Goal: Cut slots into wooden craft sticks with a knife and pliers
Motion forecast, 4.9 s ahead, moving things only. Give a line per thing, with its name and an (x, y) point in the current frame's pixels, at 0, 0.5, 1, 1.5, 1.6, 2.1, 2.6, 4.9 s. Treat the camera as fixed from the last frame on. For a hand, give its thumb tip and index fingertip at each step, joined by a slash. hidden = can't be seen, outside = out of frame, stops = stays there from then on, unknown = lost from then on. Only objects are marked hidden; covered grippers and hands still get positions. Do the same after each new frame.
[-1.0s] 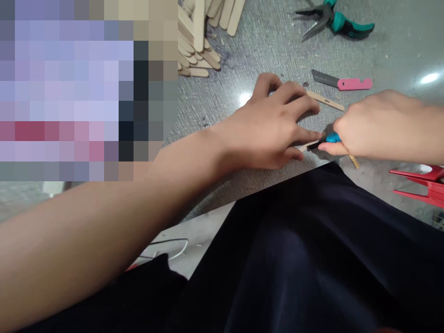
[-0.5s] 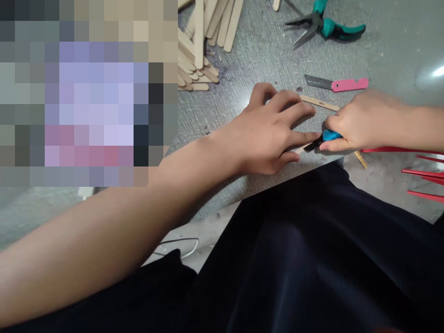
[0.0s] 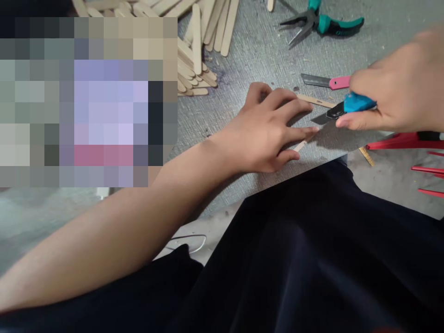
blue utility knife: (324, 151) (319, 170) (340, 157) (336, 130) (335, 129) (336, 129) (336, 129) (328, 123)
short narrow wooden craft stick: (302, 144) (300, 141) (312, 132) (314, 131) (314, 131) (316, 132) (315, 130) (311, 128)
left hand: (295, 153)/(314, 134) (305, 165)/(298, 130) (311, 168)/(291, 143) (297, 163)/(309, 150) (299, 163)/(309, 150) (295, 166)/(313, 152) (299, 161)/(309, 148) (299, 160)/(309, 158)

